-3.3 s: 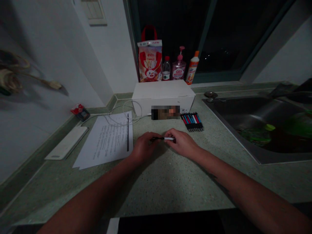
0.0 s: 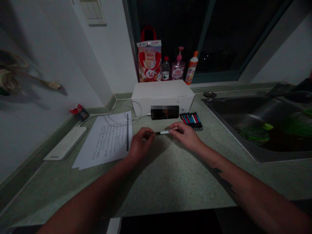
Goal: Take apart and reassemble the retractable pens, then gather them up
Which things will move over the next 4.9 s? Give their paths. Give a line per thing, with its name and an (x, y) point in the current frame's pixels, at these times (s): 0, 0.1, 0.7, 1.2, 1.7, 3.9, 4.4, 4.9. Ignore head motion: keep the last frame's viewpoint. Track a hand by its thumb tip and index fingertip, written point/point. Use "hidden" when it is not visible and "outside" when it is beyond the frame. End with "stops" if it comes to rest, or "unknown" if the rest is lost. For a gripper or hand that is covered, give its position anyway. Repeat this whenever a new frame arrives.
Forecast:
white and black retractable pen: (163, 133) (166, 131) (170, 137) (171, 126) (194, 117) hidden hidden hidden
bunch of colored pens: (192, 120) (192, 120) (192, 120) (192, 120) (189, 121) (157, 129) (151, 128) (156, 130)
left hand: (154, 136)/(154, 135) (156, 139)/(155, 139) (166, 153)/(165, 153) (165, 148)/(165, 144) (164, 148)/(167, 144) (167, 130)/(163, 123) (156, 128)/(153, 124) (161, 131)/(158, 133)
right hand: (168, 131)/(169, 129) (171, 127)/(173, 125) (169, 127)/(174, 124) (168, 129)/(166, 126) (194, 118)/(196, 116) unknown

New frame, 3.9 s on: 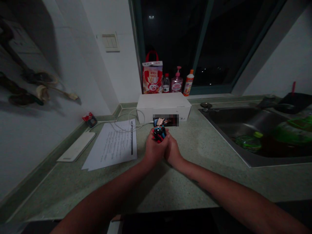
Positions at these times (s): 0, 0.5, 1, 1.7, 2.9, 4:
bunch of colored pens: (159, 134) (154, 134) (158, 135) (158, 135) (124, 140) (122, 145)
left hand: (168, 136)/(164, 130) (158, 135)/(155, 130) (162, 137)/(160, 139) (163, 136)/(160, 136) (130, 141)/(120, 138) (123, 139)/(117, 141)

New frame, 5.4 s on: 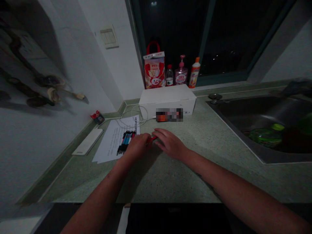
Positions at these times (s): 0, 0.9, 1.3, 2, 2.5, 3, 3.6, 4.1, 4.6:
red retractable pen barrel: (154, 138) (171, 137) (171, 136) (173, 136) (174, 135) (176, 134) (180, 125) (173, 131) (173, 130)
black pen grip section: hidden (163, 137) (163, 136) (164, 136) (165, 135) (163, 135) (170, 144) stops
thin white ink refill: hidden hidden hidden hidden hidden (170, 135) (179, 144) stops
left hand: (149, 141)/(149, 142) (162, 138)/(165, 136) (161, 136)/(165, 135) (162, 136)/(165, 136) (163, 137)/(165, 136) (162, 135)/(163, 136) (168, 147)/(171, 146) (168, 137)/(170, 138) (162, 136)/(165, 136)
right hand: (157, 143)/(152, 136) (173, 133)/(175, 141) (172, 134)/(173, 140) (172, 135)/(170, 138) (171, 136)/(170, 137) (174, 135)/(172, 135) (179, 126)/(174, 124) (171, 134)/(166, 136) (173, 131)/(171, 130)

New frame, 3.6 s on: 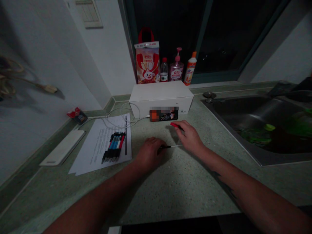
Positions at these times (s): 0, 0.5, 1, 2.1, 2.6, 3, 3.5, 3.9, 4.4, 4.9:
red retractable pen barrel: (176, 125) (169, 133) (169, 130) (164, 134) stops
black pen grip section: (165, 147) (165, 149) (165, 149) (165, 149) (161, 141) (155, 138) (157, 140) (155, 141) (154, 138) (161, 138)
thin white ink refill: (175, 146) (173, 147) (173, 147) (175, 147) (168, 140) (164, 137) (166, 140) (164, 144) stops
left hand: (163, 150)/(166, 149) (164, 140)/(166, 141) (157, 138)/(160, 137) (161, 145)/(162, 145) (159, 144)/(161, 143) (153, 140)/(157, 139) (157, 144)/(160, 142) (155, 143)/(157, 142) (154, 139)/(156, 138) (159, 141)/(163, 138)
right hand: (175, 127)/(170, 124) (167, 137)/(161, 138) (168, 132)/(166, 130) (171, 134)/(169, 132) (165, 143)/(164, 141) (172, 135)/(171, 136) (169, 140)/(168, 141) (170, 143)/(168, 144) (166, 142)/(165, 142) (165, 140)/(163, 140)

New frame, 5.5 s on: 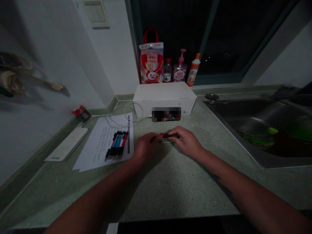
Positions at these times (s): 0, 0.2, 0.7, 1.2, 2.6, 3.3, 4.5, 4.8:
black pen grip section: (168, 136) (166, 136) (170, 137) (169, 147) (170, 139) (166, 138) stops
left hand: (158, 138)/(161, 141) (159, 138)/(162, 138) (160, 139)/(163, 138) (152, 137)/(156, 137) (162, 141)/(164, 140) stops
right hand: (170, 137)/(168, 137) (169, 137)/(168, 138) (166, 140)/(163, 135) (167, 150)/(165, 148) (168, 142)/(169, 140) (168, 140)/(167, 141) (167, 140)/(168, 142) (166, 142)/(166, 143)

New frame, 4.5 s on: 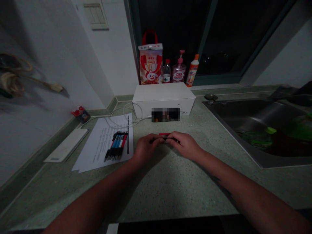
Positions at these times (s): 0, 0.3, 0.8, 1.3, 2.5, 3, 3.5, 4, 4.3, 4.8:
red retractable pen barrel: (165, 134) (165, 134) (165, 134) (165, 134) (164, 134) (164, 136) (163, 136) (163, 135) (166, 135) (178, 126)
black pen grip section: (165, 138) (166, 140) (172, 152) stops
left hand: (161, 140)/(163, 141) (162, 140)/(163, 141) (166, 154)/(167, 154) (158, 142)/(161, 144) (161, 140)/(163, 139) (155, 137)/(157, 139) (155, 135)/(157, 137) (155, 134)/(157, 132) (157, 135)/(160, 133) (162, 143)/(163, 145)
right hand: (167, 141)/(167, 142) (166, 142)/(166, 143) (172, 142)/(170, 143) (172, 141)/(172, 143) (170, 136)/(168, 135) (171, 137)/(169, 136) (170, 137)/(168, 137) (170, 137)/(168, 136) (172, 138)/(167, 135) (174, 129)/(175, 130)

